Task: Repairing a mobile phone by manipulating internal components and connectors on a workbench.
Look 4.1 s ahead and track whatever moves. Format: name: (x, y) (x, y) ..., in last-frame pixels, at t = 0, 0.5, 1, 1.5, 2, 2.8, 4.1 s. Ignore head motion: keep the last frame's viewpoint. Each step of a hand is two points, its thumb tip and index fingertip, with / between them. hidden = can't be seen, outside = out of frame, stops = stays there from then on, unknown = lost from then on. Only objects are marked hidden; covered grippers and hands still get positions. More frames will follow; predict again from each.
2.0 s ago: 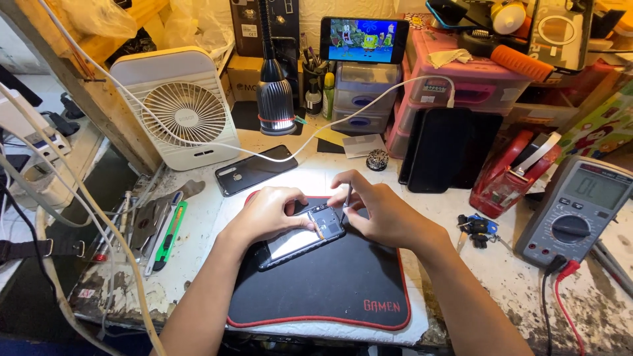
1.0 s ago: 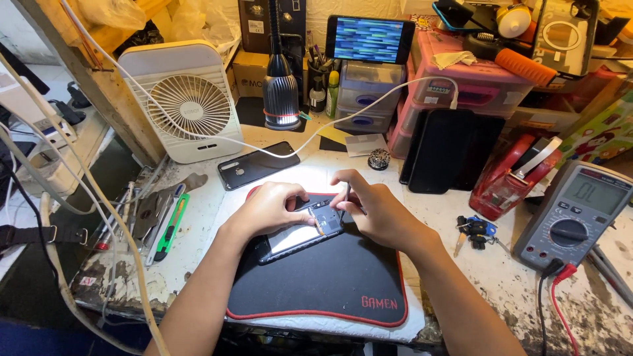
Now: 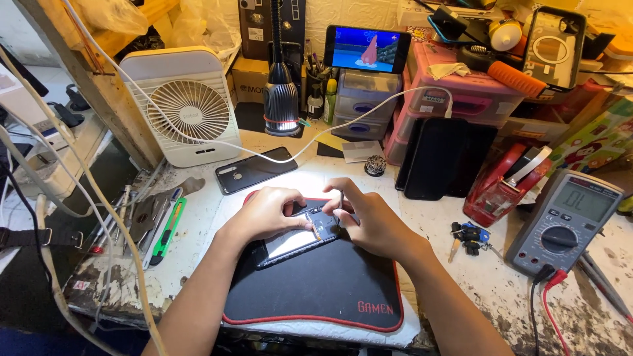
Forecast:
silver precision screwdriver: (341, 203) (346, 201) (348, 201) (351, 198) (345, 185) (350, 187) (351, 185)
left hand: (311, 225)/(306, 206) (309, 226)/(306, 206) (310, 227)/(306, 208) (269, 181)/(271, 185) (278, 188)/(278, 192) (279, 191)/(280, 198) (274, 186)/(273, 193)
right hand: (337, 217)/(325, 191) (338, 209)/(338, 182) (339, 214)/(341, 183) (346, 204)/(349, 177) (337, 190)/(353, 174) (340, 193)/(355, 174) (346, 189)/(359, 167)

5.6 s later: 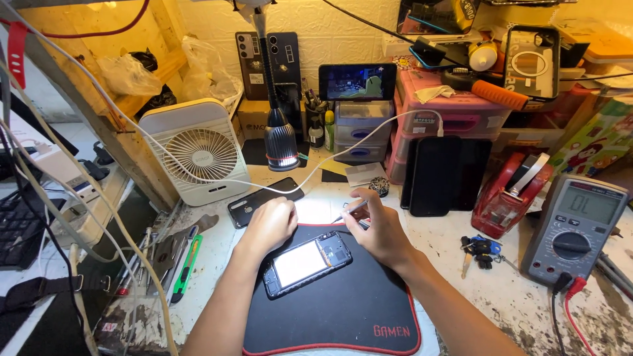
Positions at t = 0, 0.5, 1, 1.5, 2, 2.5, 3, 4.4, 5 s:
silver precision screwdriver: (351, 211) (354, 205) (348, 209) (347, 210) (347, 211) (346, 211) (348, 207) (358, 197) (349, 195)
left hand: (294, 216)/(293, 220) (305, 214)/(306, 214) (325, 221)/(321, 221) (322, 218)/(320, 221) (324, 220)/(322, 223) (324, 220)/(323, 222) (323, 225)/(323, 214) (321, 209)/(324, 207) (311, 202)/(316, 201)
right hand: (347, 217)/(352, 195) (347, 212)/(358, 191) (344, 215)/(353, 194) (343, 216)/(351, 194) (342, 218)/(350, 194) (340, 220)/(348, 195) (344, 212)/(354, 190) (354, 199)/(375, 180) (362, 195)/(364, 186)

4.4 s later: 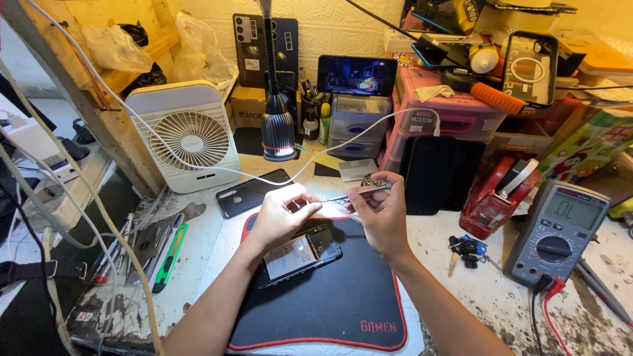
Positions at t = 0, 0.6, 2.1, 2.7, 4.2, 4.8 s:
silver precision screwdriver: (356, 193) (347, 191) (321, 190) (324, 193) (320, 186) (347, 199)
left hand: (318, 204)/(321, 202) (307, 196)/(313, 195) (284, 191)/(289, 191) (286, 193)/(291, 194) (284, 183)/(282, 187) (308, 200)/(310, 201)
right hand: (352, 195)/(374, 177) (361, 191)/(363, 183) (541, 250)/(561, 254) (548, 243)/(556, 267) (339, 202)/(341, 180) (338, 201)/(363, 180)

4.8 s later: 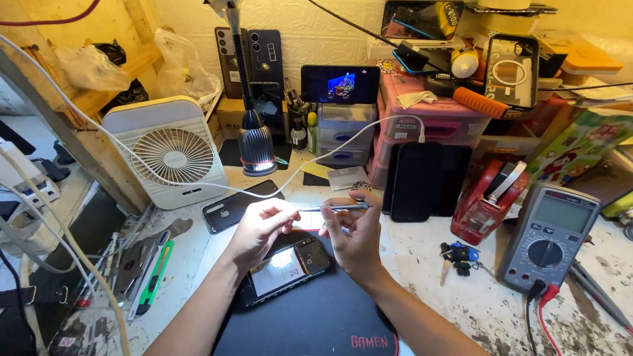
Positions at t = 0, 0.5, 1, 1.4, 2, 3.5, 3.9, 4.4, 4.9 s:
silver precision screwdriver: (334, 209) (318, 216) (326, 223) (321, 226) (332, 226) (324, 238) stops
left hand: (295, 211)/(298, 212) (294, 209)/(295, 210) (291, 219)/(290, 226) (287, 221)/(288, 228) (286, 220)/(288, 223) (284, 222)/(286, 227) stops
right hand: (324, 212)/(349, 190) (319, 216)/(340, 189) (330, 220)/(333, 199) (327, 224)/(331, 203) (336, 225)/(333, 207) (323, 242)/(324, 221) stops

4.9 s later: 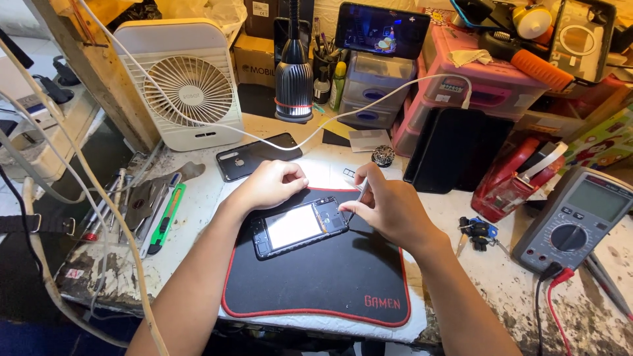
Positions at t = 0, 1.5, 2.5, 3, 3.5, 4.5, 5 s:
silver precision screwdriver: (358, 199) (369, 186) (478, 245) stops
left hand: (305, 182)/(306, 188) (329, 198)/(334, 194) (322, 194)/(326, 193) (313, 187)/(317, 186) (314, 188)/(315, 186) (321, 201)/(298, 198) (319, 243)/(292, 207)
right hand: (349, 209)/(356, 184) (348, 191)/(346, 170) (405, 219)/(391, 183) (394, 219)/(389, 205) (381, 207)/(384, 211) (388, 194)/(389, 190) (363, 200)/(360, 195)

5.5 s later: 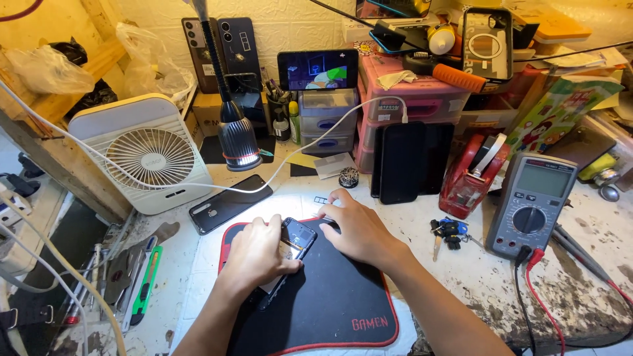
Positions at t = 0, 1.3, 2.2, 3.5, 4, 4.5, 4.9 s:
opened black smartphone: (280, 263) (302, 212) (293, 215) (297, 243) (300, 244) (302, 238) (302, 238)
left hand: (302, 265)/(278, 226) (312, 237)/(297, 174) (294, 210)/(290, 202) (296, 202)/(300, 216) (298, 205)/(305, 214) (302, 213)/(306, 207) (304, 214)/(308, 207)
right hand: (325, 228)/(322, 222) (314, 204)/(310, 216) (302, 216)/(310, 230) (332, 199)/(318, 225) (311, 205)/(312, 226) (316, 198)/(316, 218) (315, 198)/(312, 217)

